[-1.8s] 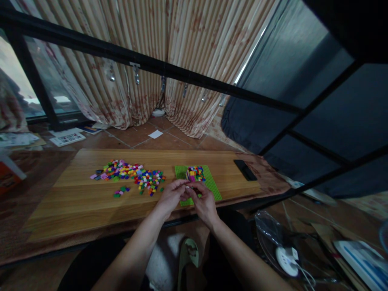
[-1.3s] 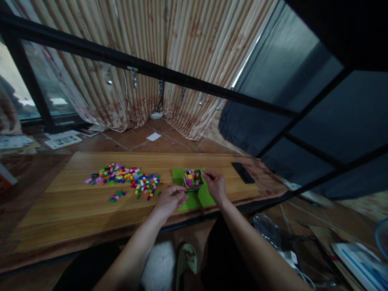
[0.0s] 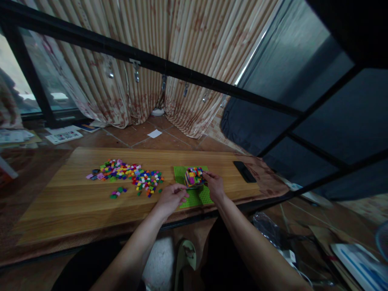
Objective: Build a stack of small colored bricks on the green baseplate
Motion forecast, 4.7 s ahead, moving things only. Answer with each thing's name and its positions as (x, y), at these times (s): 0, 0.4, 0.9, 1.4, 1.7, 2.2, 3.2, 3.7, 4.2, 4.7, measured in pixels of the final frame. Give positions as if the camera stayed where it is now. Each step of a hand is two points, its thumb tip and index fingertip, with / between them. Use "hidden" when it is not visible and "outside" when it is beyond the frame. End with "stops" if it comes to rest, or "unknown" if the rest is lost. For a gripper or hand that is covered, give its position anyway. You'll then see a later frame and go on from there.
small green brick: hidden hidden hidden hidden hidden (158, 190) (206, 171) (203, 172) stops
left hand: (189, 191)/(188, 190) (188, 192)/(188, 190) (187, 192)/(188, 191) (187, 192)/(187, 191) (171, 176)/(169, 175) (147, 169)/(146, 168) (156, 171)/(152, 170) stops
right hand: (202, 173)/(202, 174) (203, 171)/(202, 174) (200, 171)/(200, 172) (203, 170)/(201, 173) (202, 183)/(199, 183) (161, 193)/(158, 191) (206, 173)/(206, 172) (203, 173)/(202, 172) stops

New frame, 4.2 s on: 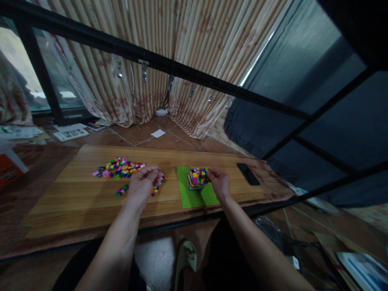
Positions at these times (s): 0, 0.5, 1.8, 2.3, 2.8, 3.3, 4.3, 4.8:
small colored brick: hidden hidden hidden (161, 189) (156, 185) (192, 180) (199, 173) (199, 173)
left hand: (162, 170)/(159, 170) (162, 170)/(159, 170) (121, 163)/(120, 163) (135, 165)/(134, 165) (142, 166)/(141, 166) (145, 167)/(143, 166) (151, 168)/(148, 168) (151, 168)/(148, 168)
right hand: (207, 172)/(206, 171) (207, 173)/(205, 170) (158, 193)/(155, 187) (161, 190)/(159, 187) (160, 187)/(157, 185) (193, 180)/(191, 180) (200, 174)/(199, 174) (200, 173)/(204, 168)

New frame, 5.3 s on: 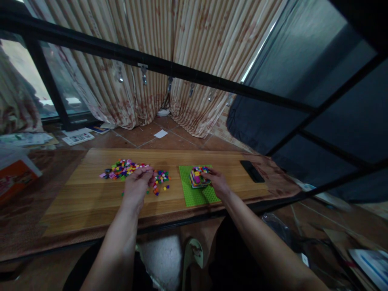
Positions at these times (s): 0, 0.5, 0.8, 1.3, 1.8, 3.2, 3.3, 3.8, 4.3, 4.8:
small dark blue brick: (168, 187) (168, 187) (168, 187) (167, 187) (169, 188) (207, 172) (208, 172) (203, 169) (204, 170) hidden
right hand: (202, 173)/(203, 169) (205, 172)/(205, 171) (212, 174)/(211, 173) (173, 191)/(168, 188) (172, 191)/(168, 190) (207, 174)/(205, 172) (209, 174)/(207, 173) (204, 170)/(205, 169) (203, 170)/(205, 171) (207, 172)/(206, 173)

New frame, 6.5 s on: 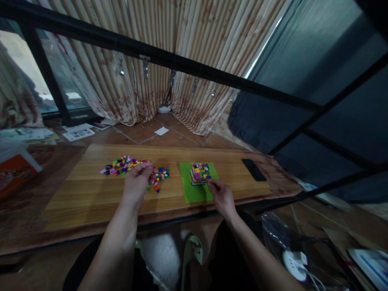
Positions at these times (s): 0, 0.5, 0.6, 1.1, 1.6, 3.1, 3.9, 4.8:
small yellow brick: (207, 181) (209, 170) (209, 170) (212, 170) (209, 170) (210, 169) (207, 169) hidden
left hand: (157, 166)/(154, 165) (159, 166)/(156, 165) (159, 166)/(156, 165) (158, 166)/(156, 165) (158, 168)/(156, 165) (159, 166)/(156, 165) (159, 166)/(156, 166) (147, 166)/(146, 165)
right hand: (208, 183)/(205, 182) (210, 171)/(208, 171) (210, 171)/(207, 171) (211, 170)/(209, 169) (210, 169)/(210, 168) (212, 170)/(209, 169) (207, 169)/(206, 169) (159, 193)/(157, 192)

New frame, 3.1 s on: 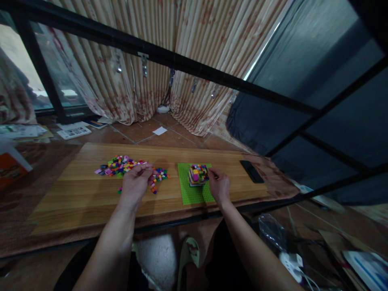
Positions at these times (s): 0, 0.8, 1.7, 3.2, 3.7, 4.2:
small dark purple brick: (155, 192) (155, 192) (153, 194) hidden (208, 172) (207, 172)
left hand: (156, 167)/(154, 166) (156, 167)/(153, 167) (144, 166)/(143, 165) (152, 168)/(150, 166) stops
right hand: (210, 172)/(207, 171) (206, 170)/(204, 171) (156, 194)/(154, 193) unknown

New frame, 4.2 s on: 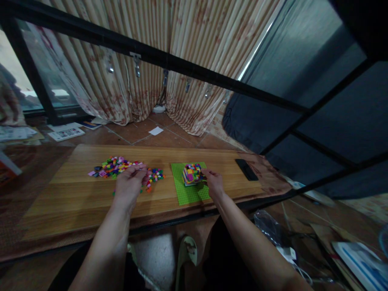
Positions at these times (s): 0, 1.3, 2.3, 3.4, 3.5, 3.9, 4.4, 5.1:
small orange brick: (149, 190) (147, 192) (186, 186) (202, 170) (202, 171) (201, 173) hidden hidden
small pink brick: hidden hidden hidden (184, 181) (184, 181) (183, 180) (183, 181) (190, 186)
left hand: (150, 169)/(148, 166) (137, 167)/(137, 165) (187, 187)/(183, 184) (187, 183)/(184, 181) (187, 183)/(184, 181) (187, 184)/(185, 182) (188, 181)/(185, 182) (193, 188)/(193, 183)
right hand: (202, 168)/(203, 172) (148, 192)/(150, 191) (182, 189)/(182, 185) (201, 172)/(203, 168) (201, 172)/(203, 168) (201, 172)/(203, 167) (204, 182)/(203, 178) (192, 191)/(188, 186)

